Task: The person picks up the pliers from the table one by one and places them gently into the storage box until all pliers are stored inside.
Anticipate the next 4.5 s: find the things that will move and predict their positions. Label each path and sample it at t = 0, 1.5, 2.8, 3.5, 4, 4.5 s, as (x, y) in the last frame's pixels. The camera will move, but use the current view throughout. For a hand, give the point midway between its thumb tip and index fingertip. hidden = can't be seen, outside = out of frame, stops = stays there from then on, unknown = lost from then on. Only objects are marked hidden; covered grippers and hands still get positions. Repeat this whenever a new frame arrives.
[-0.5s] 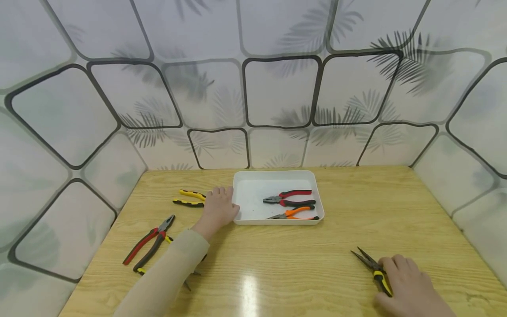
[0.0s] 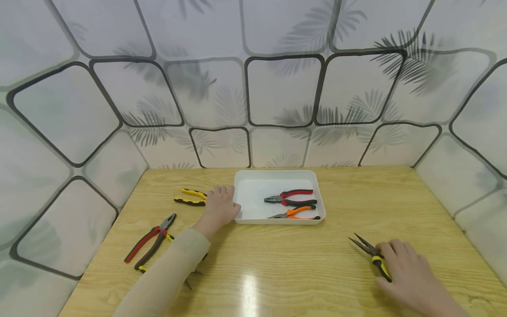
yellow and black needle-nose pliers: (375, 255) (362, 231) (347, 224) (341, 219) (338, 216) (333, 214)
right hand: (376, 261) (361, 238) (346, 230) (342, 224) (339, 221) (335, 219)

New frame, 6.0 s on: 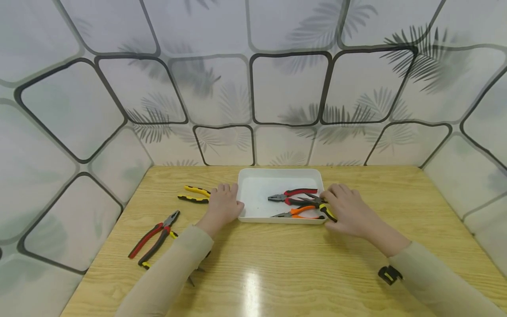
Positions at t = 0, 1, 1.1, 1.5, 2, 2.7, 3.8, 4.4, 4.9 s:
yellow and black needle-nose pliers: (322, 203) (315, 198) (314, 197) (311, 195) (308, 192) (303, 189) (299, 186) (296, 187) (294, 188)
right hand: (324, 209) (315, 203) (313, 202) (309, 201) (308, 198) (307, 194) (299, 191) stops

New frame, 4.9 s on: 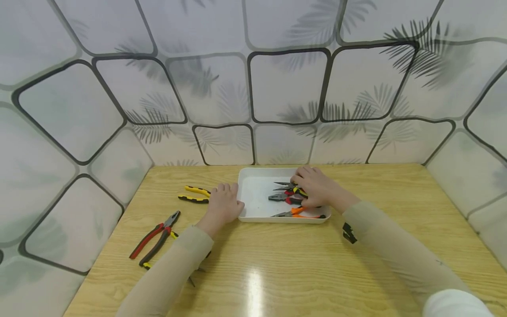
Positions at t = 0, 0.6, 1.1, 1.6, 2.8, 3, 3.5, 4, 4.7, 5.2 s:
right hand: (296, 191) (294, 189) (291, 187) (294, 186) (309, 180) (312, 180) (317, 180) (321, 182) (322, 186) (322, 186)

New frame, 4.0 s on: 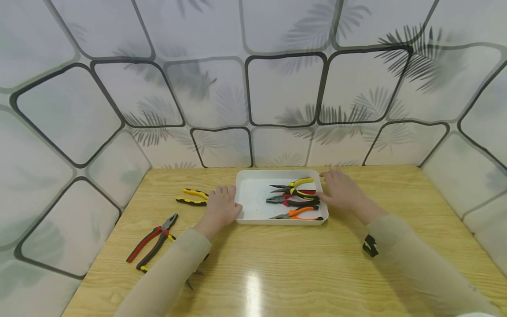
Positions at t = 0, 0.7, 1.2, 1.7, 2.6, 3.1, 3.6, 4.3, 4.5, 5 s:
left hand: (235, 198) (235, 198) (236, 198) (235, 199) (234, 195) (220, 191) (210, 191) (205, 192) stops

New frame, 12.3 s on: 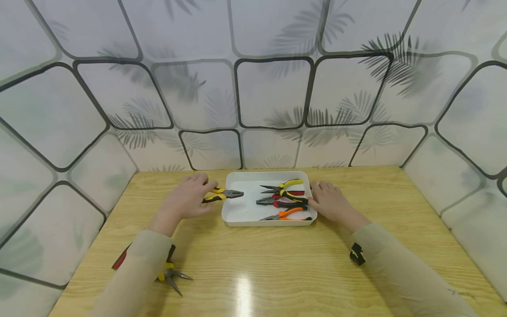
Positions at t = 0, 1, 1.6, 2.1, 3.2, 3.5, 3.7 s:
yellow and black combination pliers: (217, 195) (236, 195) (245, 200) (253, 203) (261, 206) stops
left hand: (214, 195) (231, 197) (239, 200) (246, 204) (254, 206) stops

